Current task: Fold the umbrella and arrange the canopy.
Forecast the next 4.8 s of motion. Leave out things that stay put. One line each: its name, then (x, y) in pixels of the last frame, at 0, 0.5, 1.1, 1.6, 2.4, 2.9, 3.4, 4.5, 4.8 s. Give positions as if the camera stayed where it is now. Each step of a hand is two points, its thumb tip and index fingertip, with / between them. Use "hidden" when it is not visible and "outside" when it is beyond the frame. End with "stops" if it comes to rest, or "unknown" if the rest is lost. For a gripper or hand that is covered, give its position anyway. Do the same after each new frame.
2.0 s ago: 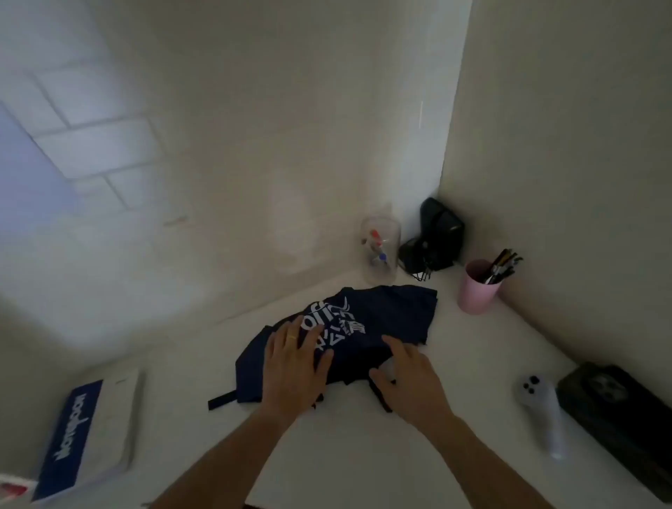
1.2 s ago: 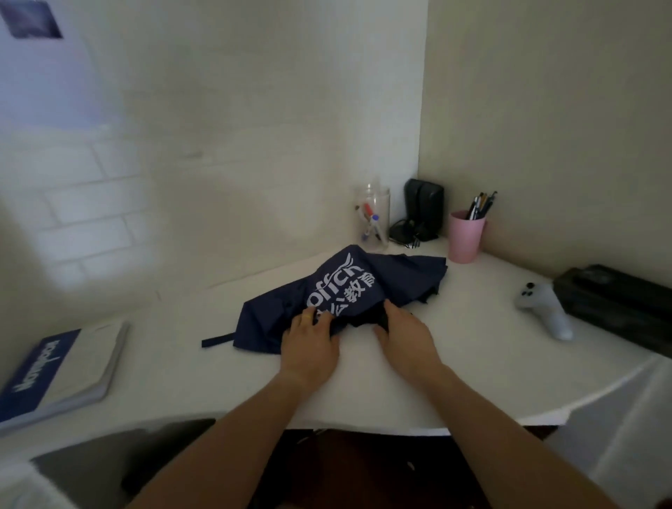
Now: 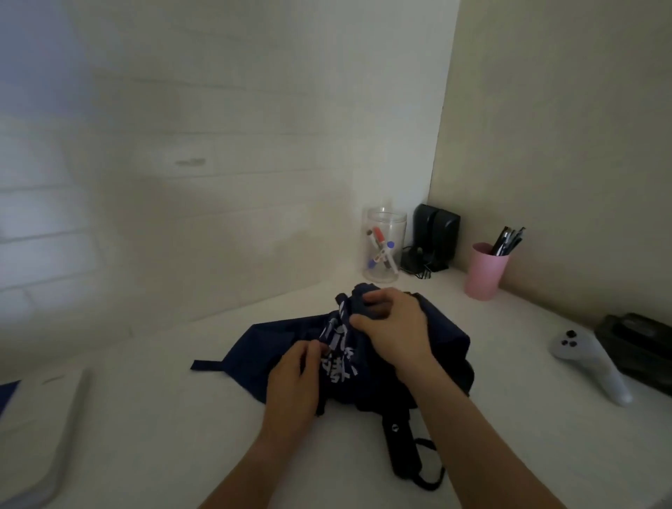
navy blue folding umbrella: (355, 355) (365, 358) (372, 359) (357, 355) (419, 319) (430, 334) (415, 327) (392, 300) (404, 309)
left hand: (317, 343)/(327, 350) (336, 368)/(337, 366) (337, 358)/(341, 362) (314, 350)/(329, 341) (391, 241)/(354, 207) (421, 290)/(393, 227) (403, 290)/(403, 248) (445, 279)/(370, 214) (405, 244)/(389, 241)
right hand: (354, 319)/(365, 300) (395, 342)/(385, 326) (350, 412)/(332, 390) (387, 354)/(396, 362) (417, 338)/(415, 341) (524, 261)/(493, 205) (583, 353)/(490, 238) (370, 369)/(386, 288) (441, 264)/(437, 215)

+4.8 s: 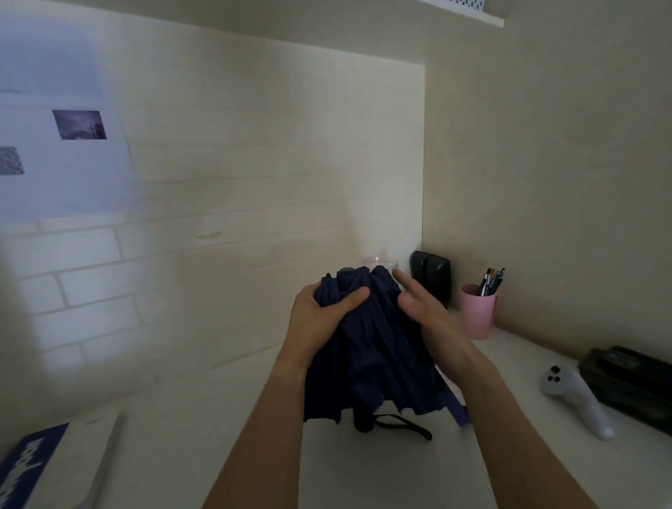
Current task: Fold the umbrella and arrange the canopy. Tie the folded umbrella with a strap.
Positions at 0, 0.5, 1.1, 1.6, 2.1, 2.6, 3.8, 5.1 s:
navy blue folding umbrella: (368, 348) (345, 354) (343, 344) (313, 354) (325, 360) (351, 351) (352, 411) (342, 435)
left hand: (366, 294)/(355, 292) (372, 327)/(338, 294) (362, 405)/(355, 382) (330, 373)/(340, 382) (334, 392)/(337, 400) (326, 397)/(320, 390) (365, 418)/(348, 334) (338, 495)/(336, 456)
right hand: (384, 311)/(394, 268) (323, 368)/(339, 316) (357, 403)/(357, 396) (402, 375)/(398, 363) (389, 384)/(394, 370) (436, 337)/(421, 337) (353, 370)/(353, 361) (393, 486)/(389, 469)

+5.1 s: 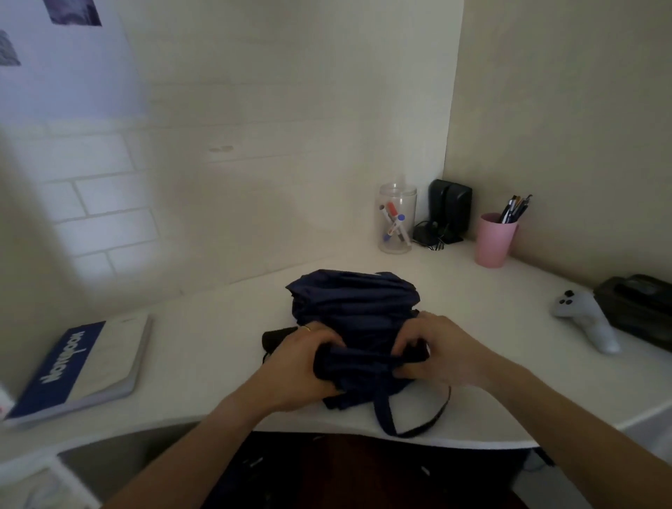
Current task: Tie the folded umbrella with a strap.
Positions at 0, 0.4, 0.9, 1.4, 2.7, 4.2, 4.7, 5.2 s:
navy blue folding umbrella: (355, 336) (350, 304) (347, 303) (344, 294) (342, 323) (343, 331) (343, 336) (340, 329)
left hand: (349, 383)/(349, 353) (332, 343)/(338, 325) (356, 354)/(355, 344) (341, 326)/(328, 312) (308, 323)/(320, 320) (309, 349)/(299, 344) (306, 339)/(315, 335) (373, 468)/(364, 373)
right hand: (399, 379)/(397, 365) (387, 364)/(379, 323) (380, 358)/(365, 348) (366, 331)/(368, 308) (384, 331)/(386, 307) (388, 392)/(376, 393) (393, 321)/(397, 298) (394, 387)/(369, 363)

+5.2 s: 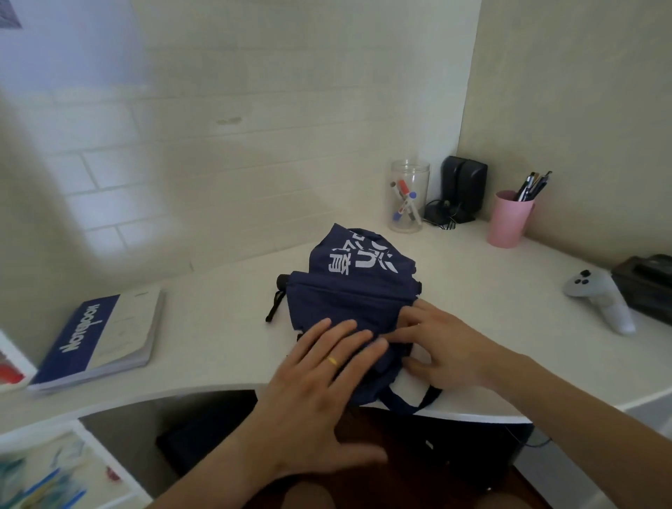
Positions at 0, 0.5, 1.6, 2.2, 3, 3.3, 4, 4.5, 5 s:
navy blue folding umbrella: (352, 304) (352, 297) (356, 271) (360, 275) (362, 271) (360, 268) (357, 289) (356, 297) (355, 298)
left hand: (385, 438)/(377, 348) (332, 332)/(318, 350) (342, 278)/(342, 248) (328, 268)/(342, 273) (336, 239)/(349, 232) (310, 209)/(344, 260) (330, 237)/(335, 258) (312, 254)/(320, 265) (335, 263)/(337, 268)
right hand: (406, 362)/(379, 339) (385, 377)/(389, 348) (377, 272)/(380, 270) (383, 304)/(375, 286) (388, 288)/(385, 270) (387, 285)/(383, 253) (395, 299)/(383, 284) (390, 304)/(383, 292) (387, 307)/(387, 286)

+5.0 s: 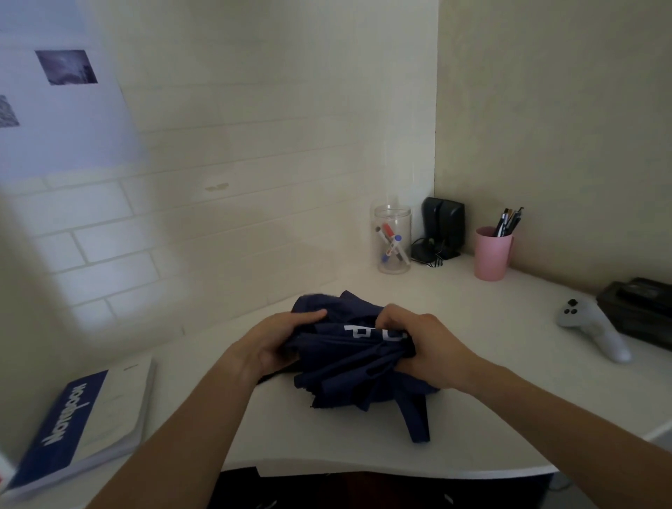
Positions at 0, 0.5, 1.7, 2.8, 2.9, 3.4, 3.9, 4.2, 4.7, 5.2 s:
navy blue folding umbrella: (352, 353) (350, 348) (360, 358) (351, 378) (351, 380) (351, 378) (351, 376) (348, 376) (351, 386) (345, 375)
left hand: (329, 318)/(331, 321) (293, 345)/(307, 333) (342, 282)/(338, 307) (307, 327)/(316, 348) (333, 312)/(331, 348) (343, 340)/(334, 310) (343, 389)/(332, 358) (349, 396)/(337, 356) (310, 339)/(317, 341) (324, 321)/(330, 324)
right hand: (385, 360)/(382, 338) (387, 348)/(380, 336) (369, 327)/(372, 352) (375, 364)/(375, 369) (371, 368)/(374, 375) (376, 371)/(371, 371) (373, 365)/(372, 371) (373, 362)/(370, 359) (378, 366)/(382, 377) (370, 345)/(378, 358)

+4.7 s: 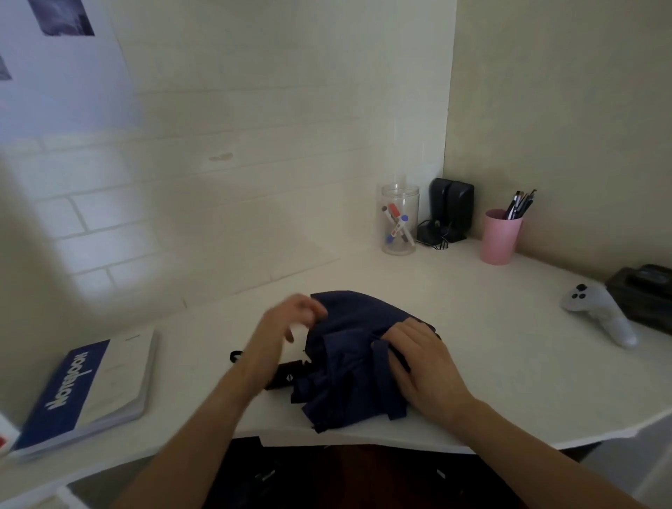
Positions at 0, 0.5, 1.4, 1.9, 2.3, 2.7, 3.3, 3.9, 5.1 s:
navy blue folding umbrella: (357, 361) (351, 350) (357, 367) (358, 345) (354, 369) (350, 375) (354, 366) (337, 363) (345, 376)
left hand: (318, 313)/(324, 315) (332, 296)/(337, 300) (368, 414)/(350, 301) (328, 349)/(330, 349) (358, 395)/(332, 374) (344, 379)/(337, 378) (367, 377)/(350, 352) (345, 377)/(334, 338) (339, 390)/(322, 373)
right hand: (386, 343)/(389, 353) (378, 321)/(385, 334) (375, 333)/(384, 343) (375, 316)/(375, 320) (371, 364)/(374, 364) (371, 364)/(368, 364) (366, 341)/(367, 343) (358, 372)/(362, 364) (341, 336)/(353, 349)

